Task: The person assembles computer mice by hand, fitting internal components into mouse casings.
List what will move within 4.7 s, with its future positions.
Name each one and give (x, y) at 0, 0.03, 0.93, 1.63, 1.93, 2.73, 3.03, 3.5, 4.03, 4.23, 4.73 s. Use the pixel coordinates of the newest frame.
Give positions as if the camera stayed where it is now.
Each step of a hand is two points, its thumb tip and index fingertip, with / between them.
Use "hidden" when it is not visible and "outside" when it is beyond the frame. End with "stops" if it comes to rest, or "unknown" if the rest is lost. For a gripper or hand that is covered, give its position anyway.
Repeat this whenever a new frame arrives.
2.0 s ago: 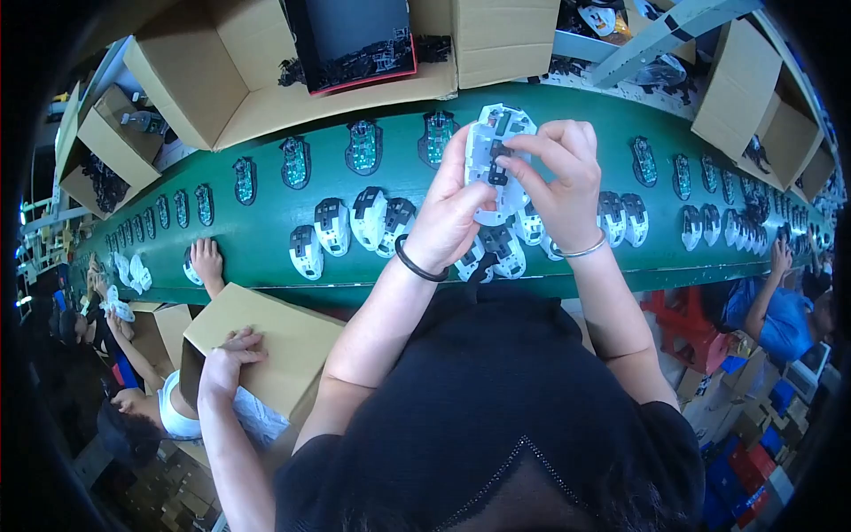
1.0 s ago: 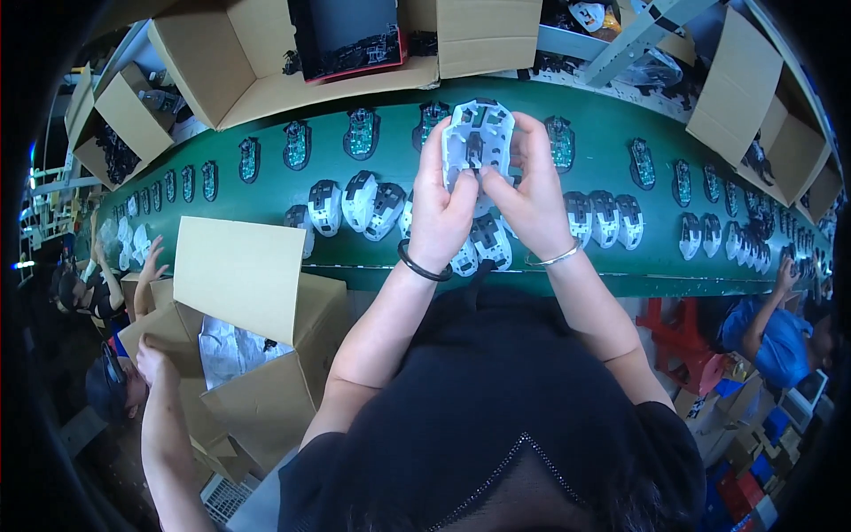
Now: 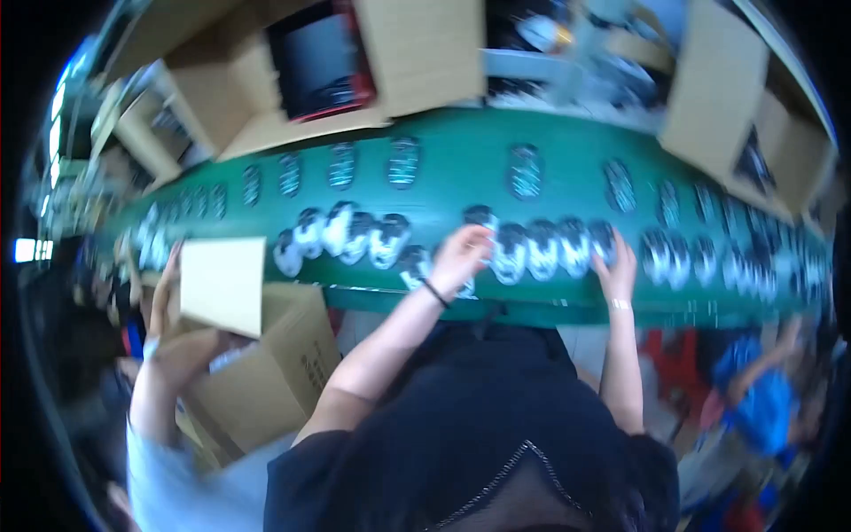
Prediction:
white mouse shell: (602, 246) (605, 246) (312, 246) (338, 239) (338, 246) (319, 249) (317, 258) (293, 271) (278, 276) (275, 278) (268, 256)
black side button piece: hidden hidden hidden (346, 228) (352, 237) (342, 232) (338, 240) (313, 249) (298, 256) (296, 264) hidden
left hand: (475, 245)/(481, 233) (487, 245)/(493, 234) (310, 242)/(326, 227) (341, 239)/(346, 201) (356, 248)/(351, 204) (340, 257)/(325, 202) (336, 269)/(323, 217) (302, 272)/(302, 227) (292, 279)/(286, 245) (289, 282)/(287, 258) (282, 262)/(278, 238)
right hand: (602, 247)/(618, 226) (608, 249)/(622, 228) (319, 87)/(313, 87) (382, 243)/(347, 233) (388, 248)/(353, 239) (342, 249)/(326, 200) (341, 261)/(323, 219) (312, 266)/(297, 227) (292, 253)/(281, 233) (252, 152)/(253, 149) (237, 142)/(235, 137)

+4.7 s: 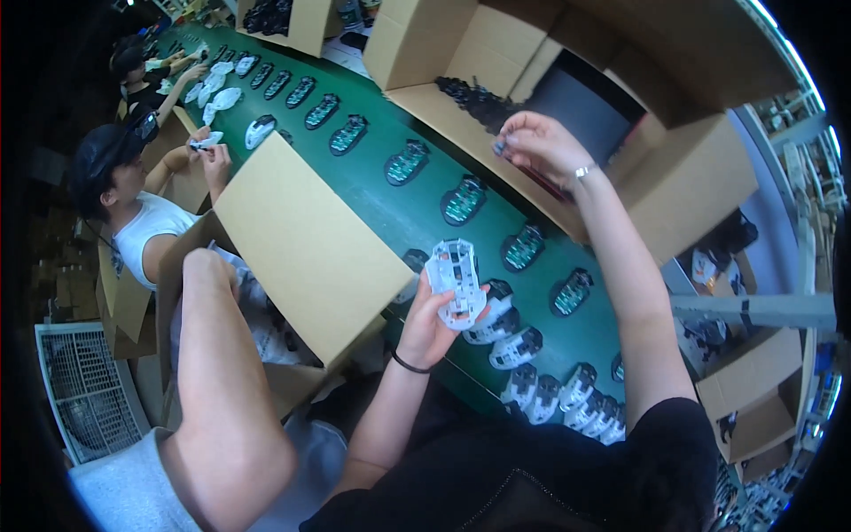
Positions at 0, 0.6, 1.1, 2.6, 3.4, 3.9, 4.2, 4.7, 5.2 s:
white mouse shell: (456, 283) (588, 381) (593, 392) (587, 382) (572, 374) (606, 395) (652, 453) (643, 456) hidden
white mouse shell: (613, 422) (613, 422) (613, 422) (613, 422) (613, 422) (613, 422) (613, 422) (614, 398) (455, 309)
black scroll wheel bracket: (503, 145) (596, 368) hidden (571, 367) (554, 349) (578, 372) hidden hidden hidden
left hand: (452, 294)/(448, 258) (559, 369)/(567, 313) (562, 383)/(571, 323) (560, 371)/(573, 323) (541, 365)/(556, 319) (577, 387)/(588, 345) (578, 407)/(586, 392) (582, 396)/(582, 379) (452, 299)/(458, 284)
right hand: (506, 139)/(504, 130) (601, 374)/(603, 358) (599, 391)/(600, 377) (574, 363)/(586, 361) (571, 367)/(593, 346) (585, 388)/(600, 361) (637, 452)/(653, 444) (617, 411)/(626, 396) (527, 145)/(522, 145)

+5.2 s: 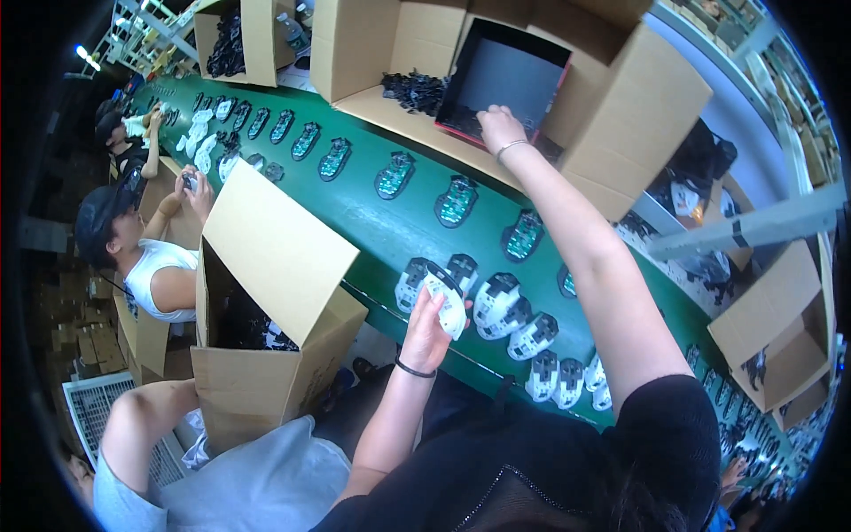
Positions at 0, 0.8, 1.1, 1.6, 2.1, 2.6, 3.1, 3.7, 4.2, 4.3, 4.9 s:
white mouse shell: (445, 301) (430, 268) (440, 263) (462, 301) (458, 307) (457, 307) (429, 285) (400, 261) (432, 259) (446, 274) (488, 318)
black side button piece: hidden hidden (460, 231) (464, 293) (466, 300) (465, 301) (434, 279) (410, 249) hidden hidden hidden
black scroll wheel bracket: hidden hidden hidden hidden hidden hidden hidden hidden (468, 224) (483, 254) (520, 311)
left hand: (436, 292)/(442, 276) (410, 255)/(424, 247) (412, 250)/(429, 237) (450, 292)/(459, 263) (464, 327)/(455, 262) (453, 330)/(454, 257) (431, 306)/(421, 247) (389, 260)/(394, 242) (423, 277)/(418, 223) (437, 290)/(433, 233) (470, 321)/(500, 289)
right hand: (489, 126)/(485, 126) (483, 110)/(480, 102) (466, 214)/(459, 202) (493, 321)/(475, 309) (465, 314)/(459, 265) (461, 318)/(457, 266) (427, 292)/(421, 255) (392, 83)/(391, 81) (473, 223)/(467, 208) (494, 255)/(489, 233) (527, 323)/(534, 318)

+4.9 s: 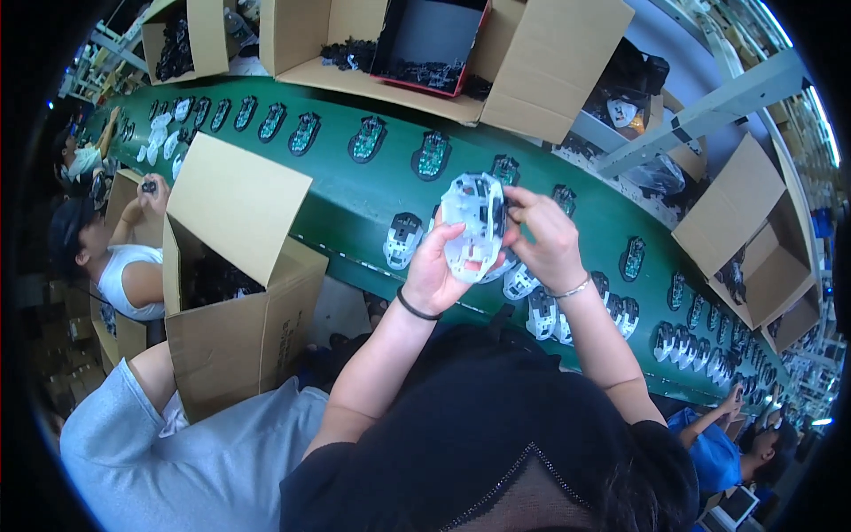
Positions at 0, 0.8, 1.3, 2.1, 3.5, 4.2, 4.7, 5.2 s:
white mouse shell: (473, 226) (489, 231) (489, 233) (551, 259) hidden hidden hidden hidden
white mouse shell: hidden hidden hidden hidden hidden (643, 325) (614, 327) (552, 283)
white mouse shell: hidden hidden hidden hidden hidden (617, 303) (591, 320) (524, 287)
white mouse shell: hidden hidden hidden hidden hidden (587, 325) (569, 304) (500, 257)
white mouse shell: hidden hidden hidden hidden hidden (559, 320) (541, 304) (472, 243)
white mouse shell: (403, 241) (403, 241) (403, 241) hidden (338, 210) (310, 200) stops
white mouse shell: hidden hidden hidden hidden (367, 206) (337, 194) stops
white mouse shell: hidden hidden hidden hidden (408, 229) (361, 213) stops
white mouse shell: hidden hidden hidden hidden (425, 249) (386, 213) stops
white mouse shell: hidden hidden hidden hidden (458, 239) (428, 218) (420, 225) (420, 225)
black scroll wheel bracket: (503, 213) (491, 230) (487, 232) (553, 259) hidden hidden hidden hidden
left hand: (457, 226)/(479, 198) (480, 252)/(477, 192) (481, 248)/(479, 191) (552, 273)/(556, 228) (377, 234)/(383, 201) (441, 238)/(443, 213) (508, 317)/(538, 312) (479, 277)/(492, 253)
right hand: (512, 226)/(517, 215) (507, 234)/(504, 224) (497, 235)/(497, 221) (562, 271)/(566, 248) (415, 266)/(399, 232) (592, 317)/(619, 292) (557, 330)/(577, 300) (543, 290)/(564, 264)

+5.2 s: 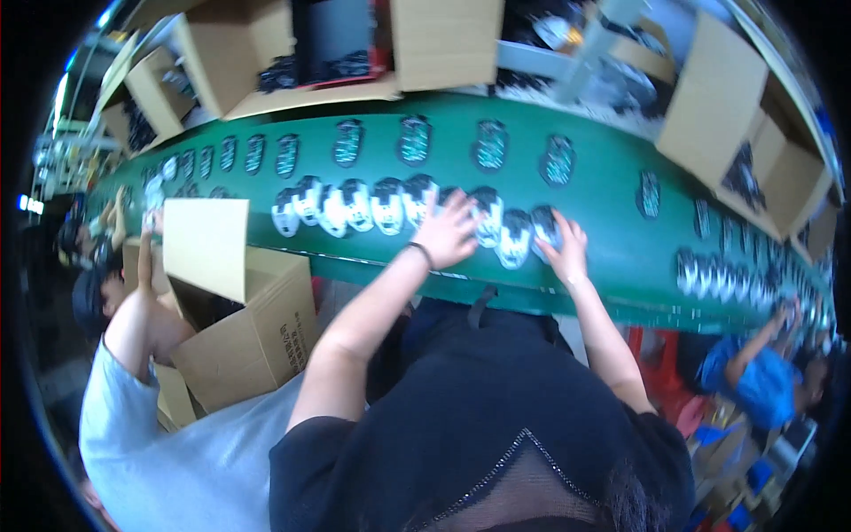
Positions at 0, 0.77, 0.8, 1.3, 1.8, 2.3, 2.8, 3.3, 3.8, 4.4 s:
white mouse shell: (545, 233) (335, 190) (333, 189) (335, 181) (350, 197) (344, 202) (291, 196) (285, 212) (292, 220) (319, 191)
white mouse shell: (485, 217) (515, 227) stops
white mouse shell: (452, 210) (484, 226) stops
black side button piece: hidden hidden hidden (353, 156) (374, 184) (363, 189) (307, 183) (301, 200) hidden hidden
left hand: (469, 243)/(476, 215) (328, 197)/(345, 182) (326, 196)/(341, 181) (332, 181)/(335, 168) (373, 201)/(350, 171) (365, 208)/(349, 179) (298, 201)/(298, 177) (286, 217)/(288, 198) (285, 228)/(296, 206) (324, 196)/(323, 173)
right hand: (541, 241)/(557, 209) (351, 56)/(354, 55) (352, 55)/(354, 56) (354, 151)/(350, 141) (372, 191)/(366, 153) (364, 204)/(352, 173) (311, 192)/(296, 171) (300, 203)/(286, 190) (267, 73)/(266, 73) (340, 127)/(328, 118)

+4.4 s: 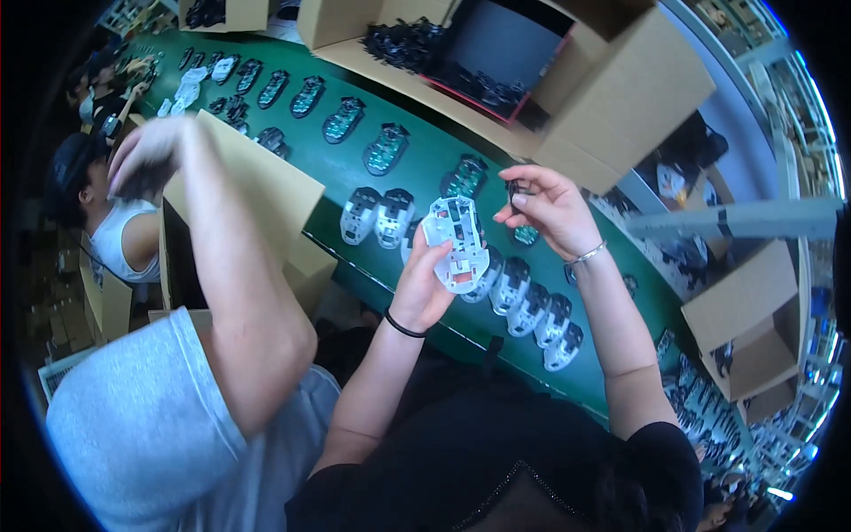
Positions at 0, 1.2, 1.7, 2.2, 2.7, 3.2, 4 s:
white mouse shell: (456, 243) (490, 288) (487, 283) (615, 333) (641, 388) hidden hidden
white mouse shell: (562, 346) (562, 346) (562, 346) (562, 346) (588, 361) (423, 235) (431, 228)
black scroll wheel bracket: (515, 194) (489, 278) (484, 276) hidden hidden hidden hidden
left hand: (451, 246)/(448, 212) (484, 301)/(485, 237) (477, 299)/(474, 240) (543, 326)/(544, 286) (546, 323)/(550, 314) (414, 217)/(424, 197) (408, 215)/(402, 189)
right hand: (518, 195)/(503, 171) (503, 286)/(513, 283) (490, 292)/(507, 253) (614, 341)/(628, 326) (587, 363)/(604, 349) (498, 87)/(493, 84) (459, 211)/(460, 200)

